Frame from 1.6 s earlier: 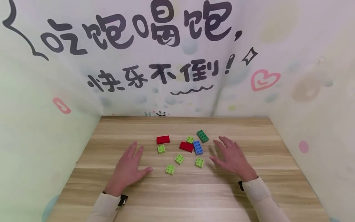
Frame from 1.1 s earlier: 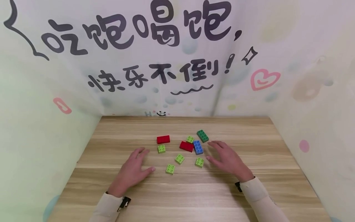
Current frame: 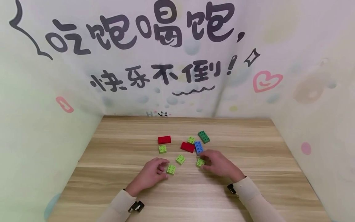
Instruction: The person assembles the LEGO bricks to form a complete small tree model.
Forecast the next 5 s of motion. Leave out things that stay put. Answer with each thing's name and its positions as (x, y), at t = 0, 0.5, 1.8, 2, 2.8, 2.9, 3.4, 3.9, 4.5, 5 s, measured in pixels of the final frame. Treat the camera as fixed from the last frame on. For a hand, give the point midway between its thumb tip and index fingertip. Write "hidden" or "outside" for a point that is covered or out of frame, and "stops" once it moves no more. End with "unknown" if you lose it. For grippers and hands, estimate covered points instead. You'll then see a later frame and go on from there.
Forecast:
lime green square brick: (171, 170) (172, 169) (183, 174) (183, 175) (183, 176) (183, 177) hidden hidden (184, 177) (185, 177)
lime green square brick: (200, 163) (201, 162) (188, 168) (187, 169) (185, 173) stops
left hand: (169, 169) (171, 170) (182, 174) stops
right hand: (199, 162) (199, 162) (187, 168) (186, 170) (184, 174) (183, 174) (183, 175) (184, 175) (182, 161) (180, 160)

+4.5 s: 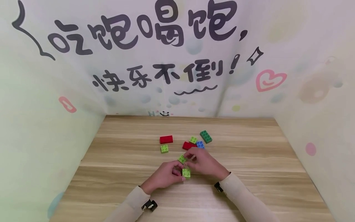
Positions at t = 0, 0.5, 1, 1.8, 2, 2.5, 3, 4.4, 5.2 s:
lime green square brick: (183, 159) (183, 159) (183, 160) (188, 159) (187, 162) (186, 168) (187, 170) stops
left hand: (185, 174) (185, 174) (185, 174) (185, 174) (185, 174) (184, 175) (184, 175) (179, 165) (170, 141)
right hand: (184, 161) (182, 160) (182, 160) (187, 160) (186, 163) (185, 169) (185, 171) stops

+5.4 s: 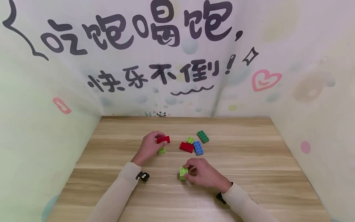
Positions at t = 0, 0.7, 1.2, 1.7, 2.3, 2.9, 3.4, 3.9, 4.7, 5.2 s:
red rectangular brick: (163, 140) (163, 140) (162, 139) (160, 140) (164, 147) (169, 159) (174, 167) (176, 169) stops
left hand: (166, 139) (164, 138) (163, 138) (161, 139) (166, 147) (172, 158) (178, 166) (180, 169) stops
right hand: (183, 173) (183, 174) (184, 173) (184, 173) (183, 172) (184, 172) (184, 172) (184, 172) (183, 172) (189, 158)

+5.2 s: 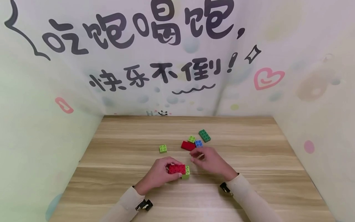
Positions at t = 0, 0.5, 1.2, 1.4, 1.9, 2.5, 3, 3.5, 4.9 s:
blue rectangular brick: (199, 144) (199, 144) (199, 146) (199, 146) (201, 146) (201, 148) (199, 154) (197, 163) (194, 169)
right hand: (190, 157) (195, 145) (195, 145) (196, 146) (198, 146) (196, 148) (193, 154) (191, 163) (186, 169)

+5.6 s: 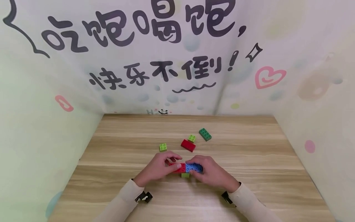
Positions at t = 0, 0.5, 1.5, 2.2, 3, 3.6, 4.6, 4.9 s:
red rectangular brick: (188, 146) (188, 146) (188, 146) (187, 146) (183, 147) (182, 156) (180, 165) (180, 166)
left hand: (181, 162) (181, 144) (190, 146) (188, 146) (184, 147) (184, 156) (182, 165) (182, 166)

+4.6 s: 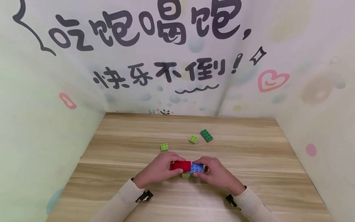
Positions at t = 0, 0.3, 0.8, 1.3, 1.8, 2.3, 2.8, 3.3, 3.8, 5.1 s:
lime green square brick: (193, 139) (193, 139) (193, 139) (193, 139) (193, 139) (193, 139) (193, 140) (193, 140) (193, 141) (196, 159)
right hand: (192, 170) (192, 170) (192, 166) (192, 154) (193, 143) (193, 137) (191, 140) (192, 140) (193, 142) (195, 159)

